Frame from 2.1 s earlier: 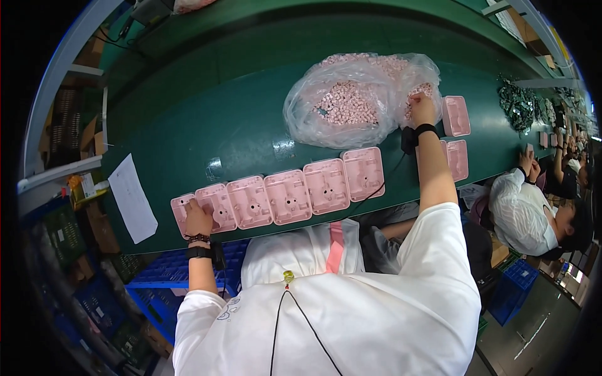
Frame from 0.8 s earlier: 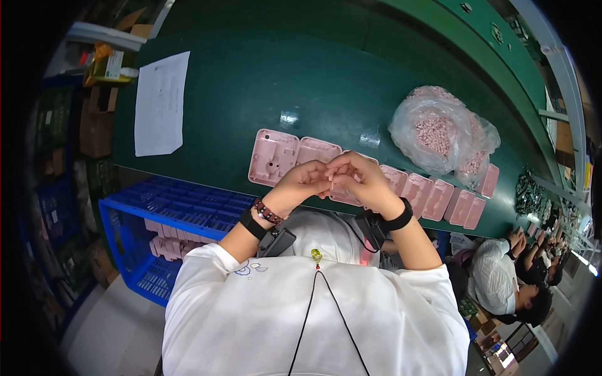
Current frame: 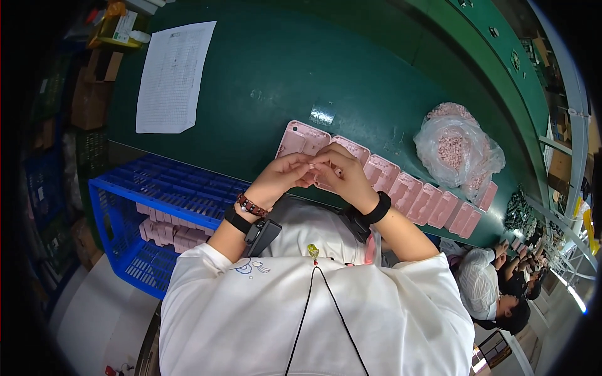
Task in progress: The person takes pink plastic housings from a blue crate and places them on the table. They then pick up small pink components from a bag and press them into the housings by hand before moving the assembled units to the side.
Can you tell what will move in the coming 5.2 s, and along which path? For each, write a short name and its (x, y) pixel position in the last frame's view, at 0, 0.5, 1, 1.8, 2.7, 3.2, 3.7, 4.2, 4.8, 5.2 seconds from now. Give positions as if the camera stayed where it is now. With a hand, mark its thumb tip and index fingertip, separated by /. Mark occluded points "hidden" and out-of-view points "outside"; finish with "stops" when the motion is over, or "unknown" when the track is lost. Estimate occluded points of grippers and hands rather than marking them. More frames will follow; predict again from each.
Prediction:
pink plastic housing: (302, 146) (298, 152) (296, 155) (295, 148) (290, 148) (265, 146) (265, 144) (267, 147) (258, 147) (251, 144)
pink plastic housing: (461, 218) (461, 218) (461, 218) (461, 218) (461, 218) (461, 218) (454, 214) (448, 212) stops
pink plastic housing: (487, 196) (487, 196) (487, 196) (487, 196) (487, 196) (487, 196) (487, 196) (485, 194) (480, 219) (467, 228)
left hand: (311, 169)/(315, 165) (289, 152)/(283, 141) (283, 153)/(280, 139) (280, 146)/(271, 135) (281, 145)/(267, 133) (261, 141)/(247, 132) (260, 140)/(248, 132) (261, 140)/(248, 134) (256, 145)/(243, 138) (250, 143)/(238, 134)
right hand: (316, 169)/(313, 162) (315, 142)/(312, 137) (305, 134)/(301, 130) (449, 212)/(457, 212) (441, 205)/(451, 204) (477, 199)/(482, 201) (452, 217)/(456, 217) (473, 194)/(474, 193) (473, 226)/(471, 225) (460, 231)/(459, 231)

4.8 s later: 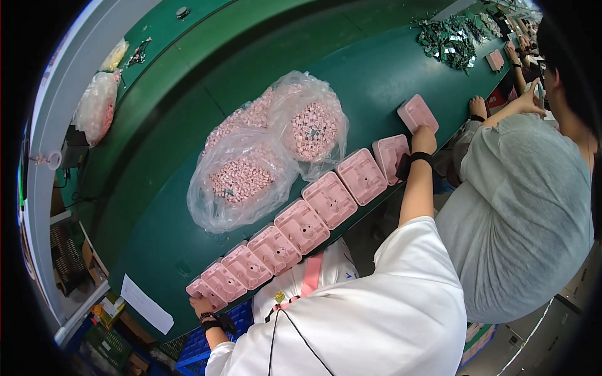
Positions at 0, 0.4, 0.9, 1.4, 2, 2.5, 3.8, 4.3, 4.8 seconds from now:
pink plastic housing: (204, 294) (203, 293) (205, 290) (205, 294) (203, 308) (204, 299) (202, 299) (206, 288) (212, 287)
pink plastic housing: (329, 199) (329, 199) (329, 199) (329, 199) (329, 199) (329, 199) (348, 80) (212, 173) (212, 173)
pink plastic housing: (362, 176) (362, 176) (361, 171) (378, 134) (377, 61) (366, 55) stops
pink plastic housing: (392, 158) (392, 158) (389, 157) (404, 122) (398, 49) (384, 49) stops
pink plastic housing: (418, 115) (417, 141) (415, 145) (428, 116) (416, 44) (473, 100) stops
left hand: (203, 294)/(196, 296) (203, 293)/(195, 294) (199, 290)/(194, 293) (199, 292)/(194, 295) (195, 304)/(195, 307) (196, 298)/(195, 301) (197, 298)/(193, 301) (202, 291)/(198, 296) (201, 286)/(199, 289)
right hand: (419, 132)/(417, 132) (411, 156)/(412, 156) (372, 170)/(394, 141) (390, 136)/(404, 109) (387, 63)/(396, 38) (362, 132)/(364, 126) (362, 86)/(368, 81) (361, 94)/(367, 92) (320, 220)/(329, 199)

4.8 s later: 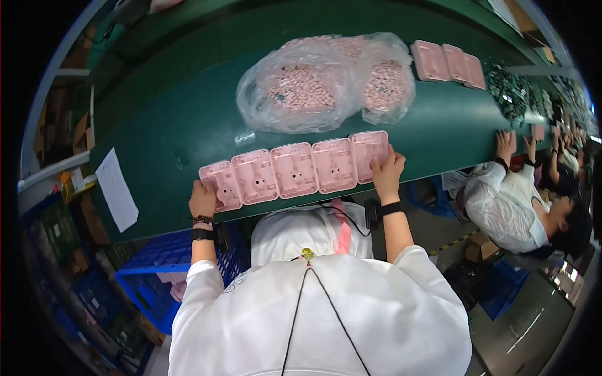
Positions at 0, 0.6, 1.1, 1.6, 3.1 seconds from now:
pink plastic housing: (220, 186) (235, 175) (241, 168) (256, 159) (356, 110)
pink plastic housing: (255, 177) (264, 172) (274, 164) (274, 164) (390, 97)
pink plastic housing: (294, 170) (302, 169) (355, 143) (444, 109) (434, 102)
pink plastic housing: (334, 165) (343, 164) (395, 142) (475, 115) (470, 113)
pink plastic housing: (371, 156) (379, 166) (428, 147) (500, 121) (501, 118)
left hand: (208, 180)/(203, 184) (221, 178)/(217, 173) (229, 167)/(225, 164) (244, 160)/(240, 157) (340, 132)/(341, 105)
right hand: (375, 160)/(391, 146) (325, 165)/(360, 145) (376, 148)/(409, 126) (457, 116)/(489, 100) (388, 119)/(407, 113)

